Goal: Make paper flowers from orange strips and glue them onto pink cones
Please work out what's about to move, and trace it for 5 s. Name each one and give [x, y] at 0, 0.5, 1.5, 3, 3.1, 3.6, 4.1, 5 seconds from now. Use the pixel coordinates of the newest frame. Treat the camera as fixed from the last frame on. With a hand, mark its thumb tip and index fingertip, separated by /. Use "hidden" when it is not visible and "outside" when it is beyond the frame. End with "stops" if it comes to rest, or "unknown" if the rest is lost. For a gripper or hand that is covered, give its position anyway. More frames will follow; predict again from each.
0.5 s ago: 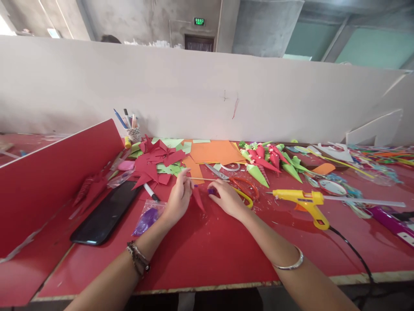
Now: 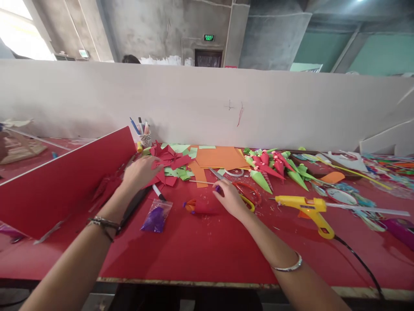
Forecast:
lump of purple clay: [218, 188] [223, 185] [213, 188] [202, 191] [200, 192] hidden hidden [160, 172]
small clear plastic bag: [137, 172] [139, 168] [204, 188] [201, 189] [199, 191] [178, 164] [164, 171] [161, 172]
left hand: [163, 165]/[160, 163] [147, 171]/[139, 173] [207, 193]/[202, 192] [205, 195]/[204, 189] [205, 195]/[203, 190] [182, 167]/[174, 161] [163, 175]/[160, 169] [208, 191]/[216, 183]
right hand: [215, 191]/[214, 190] [218, 185]/[213, 186] [211, 191]/[205, 189] [207, 193]/[205, 181] [206, 195]/[203, 189] [211, 191]/[208, 182] [211, 192]/[208, 185] [207, 194]/[205, 193]

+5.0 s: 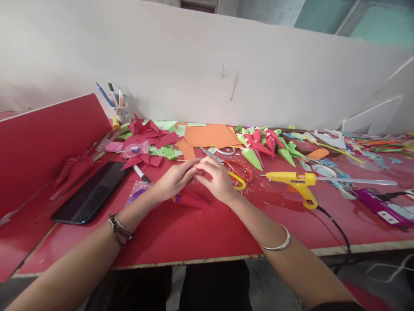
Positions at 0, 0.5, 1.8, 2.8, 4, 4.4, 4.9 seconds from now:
pink paper cone with orange flower: [188, 200] [188, 200] [189, 166] [187, 162] [188, 168] stops
small bit of purple clay: hidden [202, 161] [201, 164] [204, 157] [194, 165] stops
left hand: [197, 171]/[205, 161] [177, 151]/[185, 151] [199, 176]/[200, 174] [196, 173]/[194, 176] [196, 178]/[195, 178] stops
right hand: [196, 174]/[193, 173] [204, 162]/[201, 162] [200, 167]/[198, 156] [210, 159]/[202, 153] [201, 168]/[197, 167] [199, 169]/[197, 167] [198, 170]/[198, 168]

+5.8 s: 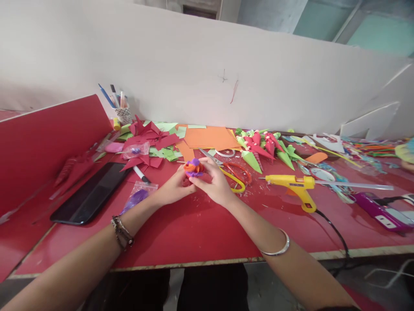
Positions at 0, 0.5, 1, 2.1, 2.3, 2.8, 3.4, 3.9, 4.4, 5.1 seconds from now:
pink paper cone with orange flower: [193, 171] [208, 162] [203, 164] [200, 167] [199, 167] [198, 170] [197, 170] [198, 168] [197, 171] [189, 179]
small bit of purple clay: hidden [185, 163] [191, 163] [192, 163] [191, 165] [190, 167] [192, 167] [191, 164] [193, 164] [191, 174]
left hand: [198, 184]/[201, 176] [187, 166]/[189, 153] [190, 167]/[195, 162] [188, 165]/[190, 163] [193, 170]/[191, 163] [191, 170]/[191, 165] [189, 168]/[193, 166] [190, 168]/[191, 156] [190, 169]/[191, 163] [191, 169]/[200, 157]
right hand: [192, 178]/[192, 169] [202, 166]/[204, 162] [198, 172]/[197, 160] [197, 175]/[194, 163] [196, 175]/[193, 164] [194, 176]/[191, 169] [194, 176]/[190, 170] [193, 175]/[192, 173] [189, 178]/[190, 177] [184, 194]/[191, 201]

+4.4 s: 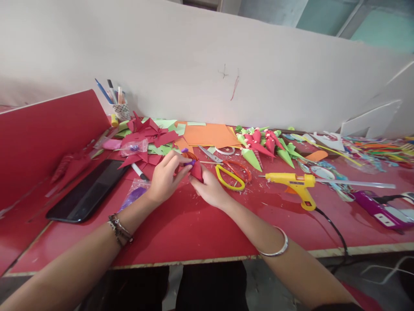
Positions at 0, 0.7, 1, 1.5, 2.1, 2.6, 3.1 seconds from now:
pink paper cone with orange flower: [196, 168] [188, 176] [184, 172] [185, 161] [189, 164] [184, 161] [179, 159]
small bit of purple clay: [193, 162] [190, 171] hidden hidden hidden hidden hidden
left hand: [190, 167]/[190, 161] [190, 166]/[200, 155] [185, 160]/[186, 148] [190, 163]/[194, 157] [200, 174]/[196, 165] [197, 169]/[190, 172] [188, 173]/[191, 179]
right hand: [189, 176]/[190, 175] [183, 192]/[190, 199] [182, 189]/[185, 186] [191, 171]/[185, 181] [186, 180]/[183, 183] [180, 181]/[179, 186] [188, 180]/[184, 192]

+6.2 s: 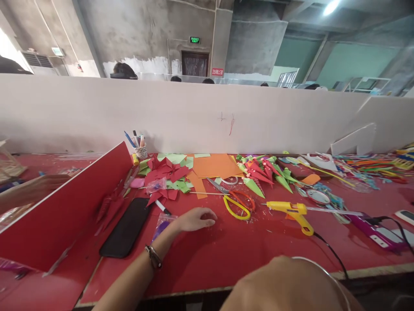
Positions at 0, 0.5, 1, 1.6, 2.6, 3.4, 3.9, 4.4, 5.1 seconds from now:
orange paper sheet: [215, 166] [215, 166] [215, 166] [212, 166] [218, 205] [210, 236] [203, 246] stops
left hand: [215, 223]/[218, 222] [177, 229]/[177, 215] [169, 234]/[171, 222] [168, 236]/[170, 223] [146, 218]/[136, 198] [188, 250]/[198, 238] [196, 289]/[204, 263] [189, 255]/[183, 265] [191, 268]/[197, 258]

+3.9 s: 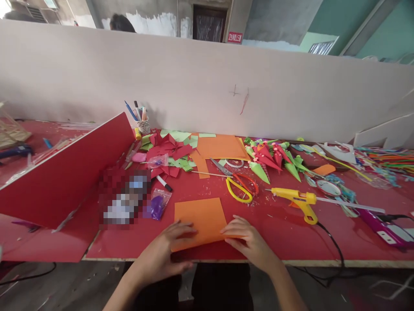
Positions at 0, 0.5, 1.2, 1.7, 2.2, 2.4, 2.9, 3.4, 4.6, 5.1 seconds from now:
orange paper sheet: [200, 223] [200, 218] [199, 221] [201, 218] stops
left hand: [190, 258]/[199, 237] [185, 229]/[179, 236] [186, 240]/[193, 231] [182, 231]/[180, 236] [180, 223]/[172, 236] [181, 222]/[172, 236] [180, 219]/[172, 234] [179, 223]/[171, 234] [185, 225]/[189, 217] [202, 232]/[205, 210]
right hand: [226, 241]/[219, 240] [223, 222]/[223, 212] [223, 234]/[223, 212] [223, 228]/[220, 230] [223, 224]/[228, 235] [224, 224]/[226, 233] stops

